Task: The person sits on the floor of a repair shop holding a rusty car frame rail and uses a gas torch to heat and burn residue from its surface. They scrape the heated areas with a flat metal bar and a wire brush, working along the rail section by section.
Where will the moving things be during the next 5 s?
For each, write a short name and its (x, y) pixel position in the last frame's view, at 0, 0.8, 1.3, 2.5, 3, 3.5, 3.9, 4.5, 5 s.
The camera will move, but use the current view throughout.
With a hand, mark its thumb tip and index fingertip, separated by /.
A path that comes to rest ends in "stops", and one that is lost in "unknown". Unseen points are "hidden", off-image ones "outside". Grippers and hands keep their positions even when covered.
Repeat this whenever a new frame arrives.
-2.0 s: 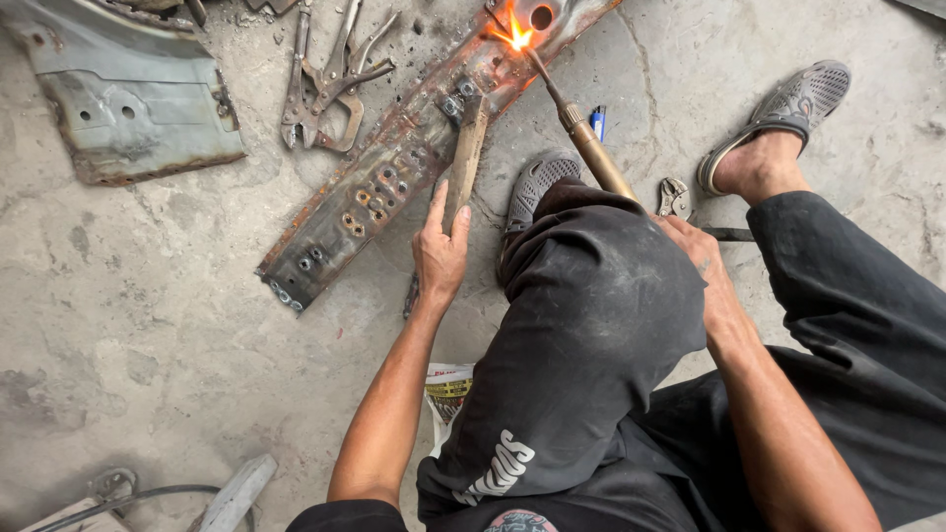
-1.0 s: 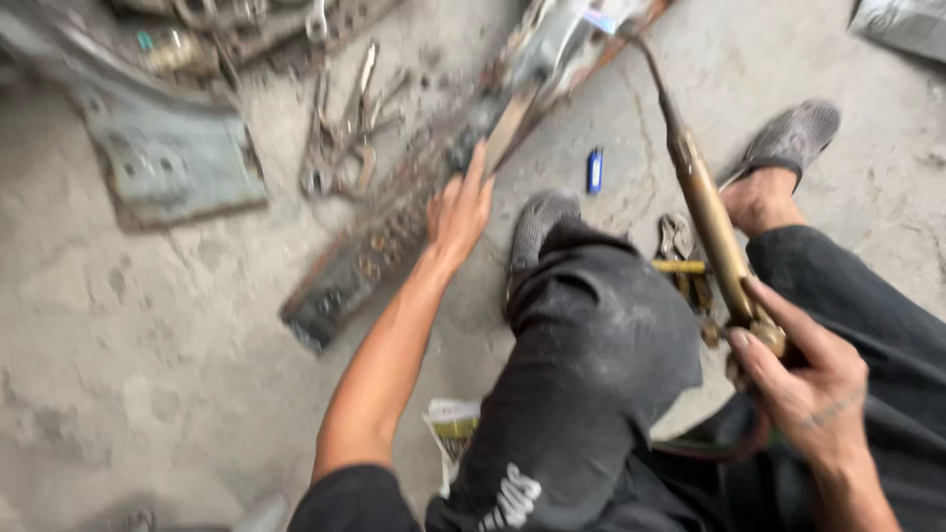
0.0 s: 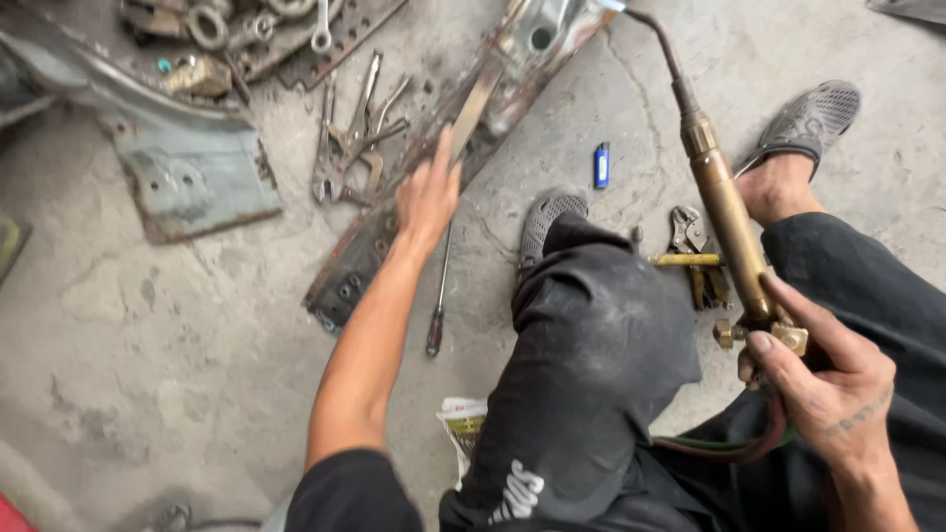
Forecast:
brass gas torch: (717, 189) (691, 188) (703, 178) (616, 169) (612, 166) (617, 161) (705, 165) (764, 170) (747, 164)
wooden-handled wire brush: (473, 106) (513, 91) (527, 88) (477, 165) (478, 151) (486, 131) (538, 64) (517, 111) (496, 55)
left hand: (461, 165)/(449, 120) (501, 137)/(490, 90) (509, 145)/(498, 100) (472, 212)/(454, 183) (474, 191)/(455, 162) (484, 175)/(465, 141) (507, 127)/(502, 87) (504, 137)/(503, 98) (481, 122)/(469, 79)
right hand: (756, 338)/(773, 283) (726, 323)/(738, 270) (736, 318)/(749, 266) (668, 272)/(653, 212) (663, 270)/(649, 209) (655, 261)/(658, 213) (739, 299)/(753, 244) (794, 313)/(815, 255) (780, 298)/(794, 243)

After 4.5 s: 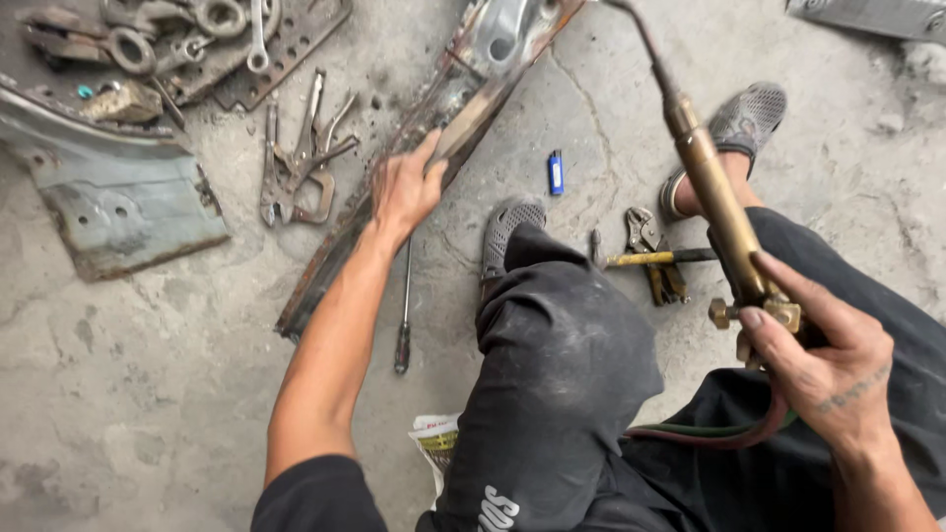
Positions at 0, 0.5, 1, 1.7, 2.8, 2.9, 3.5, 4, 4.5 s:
brass gas torch: (707, 174) (691, 169) (660, 164) (637, 163) (533, 129) (536, 123) (596, 129) (723, 138) (724, 151)
wooden-handled wire brush: (467, 121) (443, 66) (435, 97) (452, 52) (426, 151) (426, 151) (452, 47) (462, 26) (464, 10)
left hand: (457, 149)/(452, 109) (432, 134)/(415, 91) (433, 137)/(416, 91) (449, 114)/(427, 73) (432, 205)/(405, 175) (431, 205)/(404, 174) (452, 111)/(430, 68) (451, 91)/(437, 39) (456, 73)/(434, 22)
right hand: (745, 312)/(759, 254) (731, 297)/(740, 244) (698, 300)/(708, 247) (673, 289)/(680, 236) (562, 205)/(564, 168) (564, 203)/(566, 167) (631, 240)/(639, 196) (744, 288)/(763, 239) (769, 324)/(785, 263)

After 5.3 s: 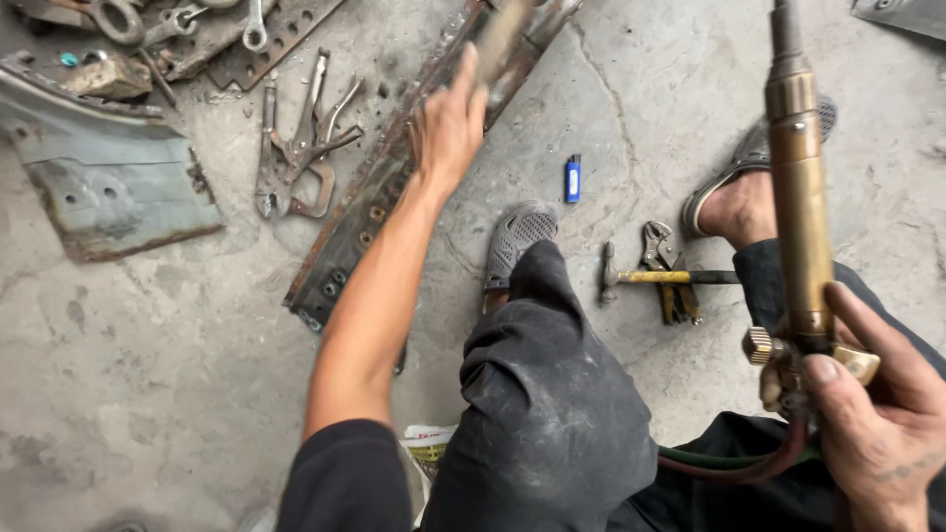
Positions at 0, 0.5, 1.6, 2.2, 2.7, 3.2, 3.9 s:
brass gas torch: (798, 177) (777, 182) (887, 235) outside (887, 255) (873, 303) (840, 381)
wooden-handled wire brush: (500, 35) (483, 25) (494, 224) (472, 255) stops
long rusty car frame rail: (396, 160) (396, 160) (396, 160) (415, 152) (391, 183) (394, 213) (423, 192)
left hand: (481, 93)/(465, 45) (476, 77)/(458, 24) (492, 258)/(478, 229) (461, 134)/(456, 73) (377, 162)/(379, 145) (368, 164)/(366, 162) (400, 161)/(382, 150)
right hand: (819, 366)/(843, 310) (799, 352)/(819, 291) (899, 398)/(909, 337) (908, 441)/(920, 387) (868, 424)/(891, 375) (845, 415)/(806, 402) (830, 430)/(803, 413)

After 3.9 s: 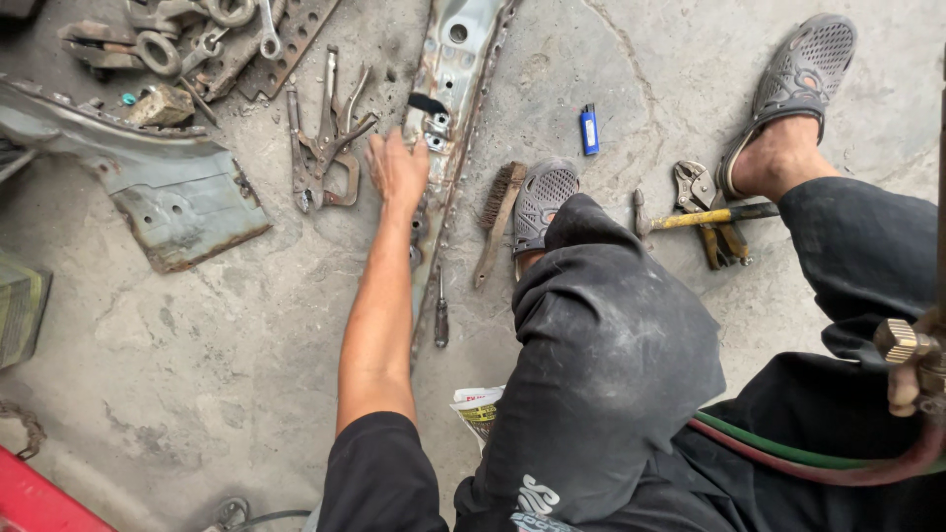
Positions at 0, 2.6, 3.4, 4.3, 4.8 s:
brass gas torch: (931, 303) (787, 188) outside hidden hidden
long rusty car frame rail: (440, 160) (370, 189) (401, 82) (396, 90) (396, 90)
left hand: (420, 139)/(403, 132) (464, 401)/(447, 365) (390, 293)/(372, 260) (685, 273)/(707, 211) (636, 298)/(643, 229)
right hand: (924, 358)/(890, 345) (786, 207)/(811, 135) (855, 220)/(928, 129) unknown

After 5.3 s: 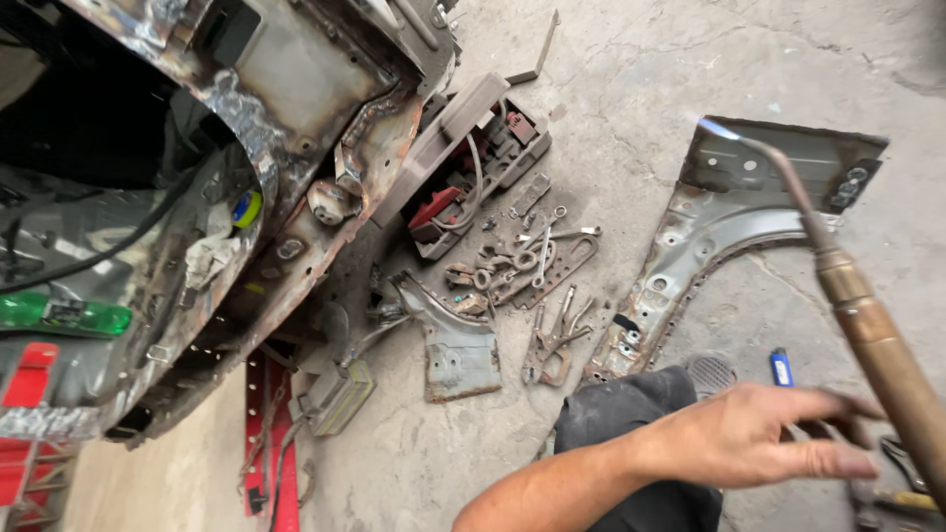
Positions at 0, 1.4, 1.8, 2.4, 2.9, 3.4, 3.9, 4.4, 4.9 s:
brass gas torch: (872, 332) (859, 338) (915, 367) (926, 408) (824, 393) (799, 394) (786, 386) (767, 369) (768, 371)
left hand: (846, 468)/(855, 423) (884, 436)/(885, 380) (673, 454)/(668, 408) (688, 401)/(701, 401) (766, 370)/(809, 371) (757, 369)/(790, 377) (752, 354)/(781, 368) (734, 344)/(768, 354) (735, 347)/(770, 358)
right hand: (877, 455)/(904, 380) outside outside outside outside/(936, 474) (893, 507)/(889, 456) (856, 494)/(854, 438) (826, 460)/(822, 411) (809, 439)/(810, 398)

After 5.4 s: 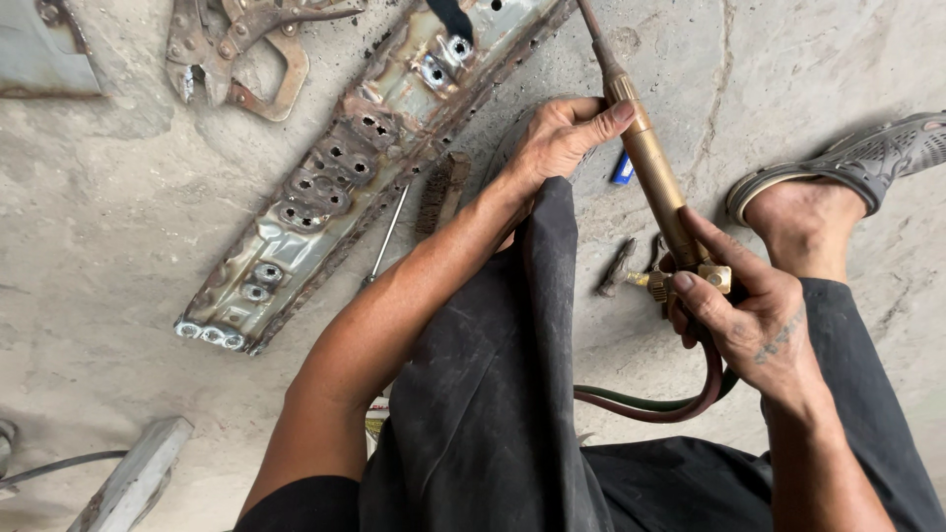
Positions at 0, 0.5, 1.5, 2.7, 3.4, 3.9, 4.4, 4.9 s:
left hand: (624, 119)/(628, 135) (625, 120)/(627, 136) (624, 124)/(625, 139) (621, 122)/(625, 133) (622, 126)/(621, 136) (626, 134)/(620, 145) stops
right hand: (682, 281)/(688, 219) (671, 281)/(681, 220) (663, 284)/(675, 223) stops

